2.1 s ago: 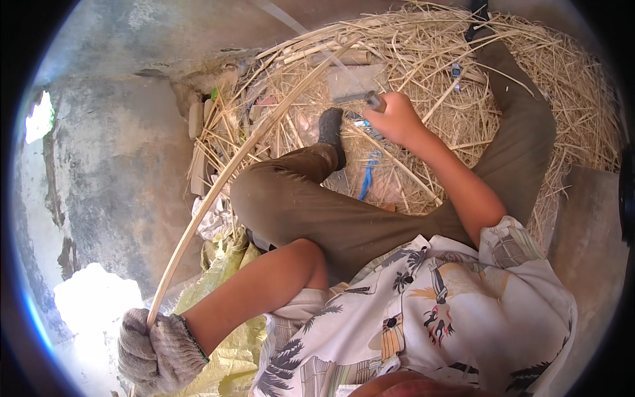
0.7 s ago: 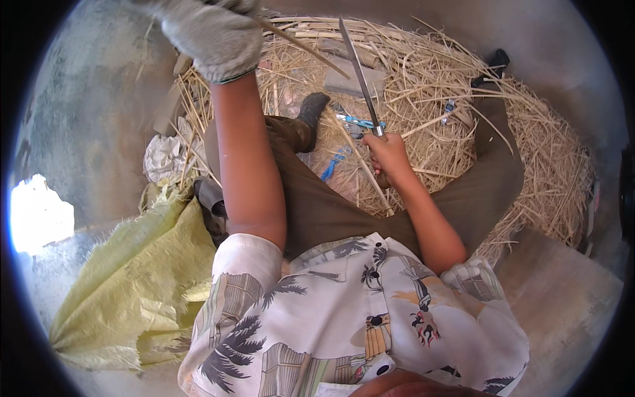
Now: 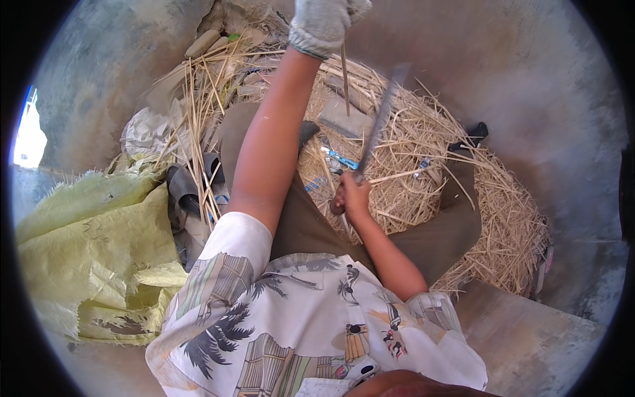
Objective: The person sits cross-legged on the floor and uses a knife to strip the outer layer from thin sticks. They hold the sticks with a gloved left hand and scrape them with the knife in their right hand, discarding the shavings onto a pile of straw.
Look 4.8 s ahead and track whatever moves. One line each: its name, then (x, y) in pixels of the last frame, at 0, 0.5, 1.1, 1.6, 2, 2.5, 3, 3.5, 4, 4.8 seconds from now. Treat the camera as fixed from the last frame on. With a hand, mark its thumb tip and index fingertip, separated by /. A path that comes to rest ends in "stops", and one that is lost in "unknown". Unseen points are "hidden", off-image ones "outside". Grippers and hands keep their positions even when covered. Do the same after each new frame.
long knife with wooden handle: (373, 137) (357, 129) (367, 136) (369, 137) (419, 143) (436, 146) (365, 138) (362, 142) (363, 123) (372, 126)
long thin stick: (343, 55) (358, 47) (366, 49) (374, 56) (382, 63) (377, 58) (376, 74) (374, 64) (375, 63) (420, 59)
left hand: outside outside outside outside outside outside outside/(394, 2) outside outside outside
right hand: (339, 175)/(341, 184) (340, 173)/(343, 180) (351, 174)/(355, 182) (350, 177)/(357, 185) (363, 171)/(360, 178) (374, 168)/(375, 178) (347, 182)/(356, 188) (344, 181)/(348, 187) (347, 166)/(349, 170) (355, 163)/(355, 171)

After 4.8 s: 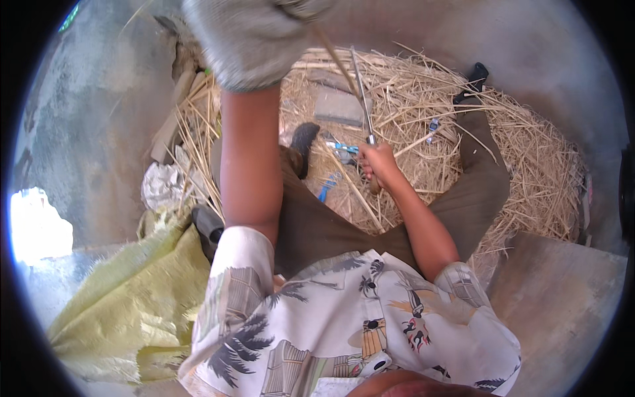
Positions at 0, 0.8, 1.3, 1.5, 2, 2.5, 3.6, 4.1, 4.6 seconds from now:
long knife with wooden handle: (364, 107) (322, 95) (294, 100) (374, 88) (310, 92) (377, 96) (368, 100) (370, 100) (360, 94)
long thin stick: (322, 38) (226, 74) (201, 94) (221, 107) (215, 99) (251, 123) (262, 43) (286, 26) (283, 32)
right hand: (360, 150)/(362, 158) (350, 147)/(355, 153) (341, 153)/(348, 157) (383, 135)/(384, 141) (353, 146)/(354, 150) (365, 141)/(376, 146) (360, 139)/(366, 150) (355, 147)/(360, 157) (357, 149)/(362, 157)

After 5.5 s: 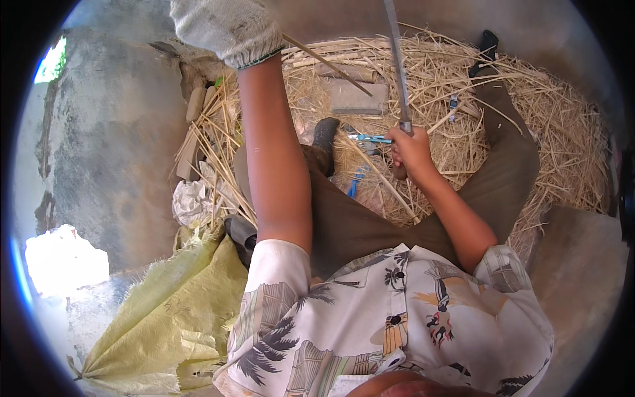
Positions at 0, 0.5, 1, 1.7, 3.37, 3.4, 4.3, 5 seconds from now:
long knife with wooden handle: (400, 77) (411, 66) (385, 90) (375, 105) (379, 100) (373, 104) (376, 105) (363, 101)
long thin stick: (288, 39) (304, 35) (300, 63) (290, 57) (280, 45) (277, 53) (306, 60) (307, 65)
right hand: (388, 133)/(395, 141) (392, 133)/(397, 144) (372, 156)/(378, 164) (381, 152)/(387, 157) (383, 154)/(387, 158) (381, 156)/(385, 159) (378, 153)/(393, 153) (377, 150)/(384, 158)

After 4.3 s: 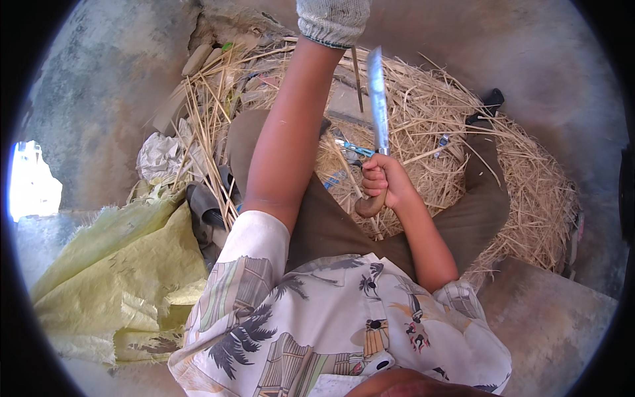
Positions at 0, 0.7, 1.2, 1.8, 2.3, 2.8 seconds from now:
long knife with wooden handle: (380, 119) (365, 112) (362, 120) (360, 113) (346, 95) (390, 110)
long thin stick: (354, 55) (356, 59) (358, 50) (357, 36) (347, 34) (199, 47)
left hand: outside outside outside outside outside (51, 105)/(66, 114)
right hand: (367, 164)/(381, 168) (362, 161)/(366, 170) (355, 157)/(357, 164) (359, 151)/(364, 155) (336, 136)/(337, 143) (381, 130)/(381, 135)

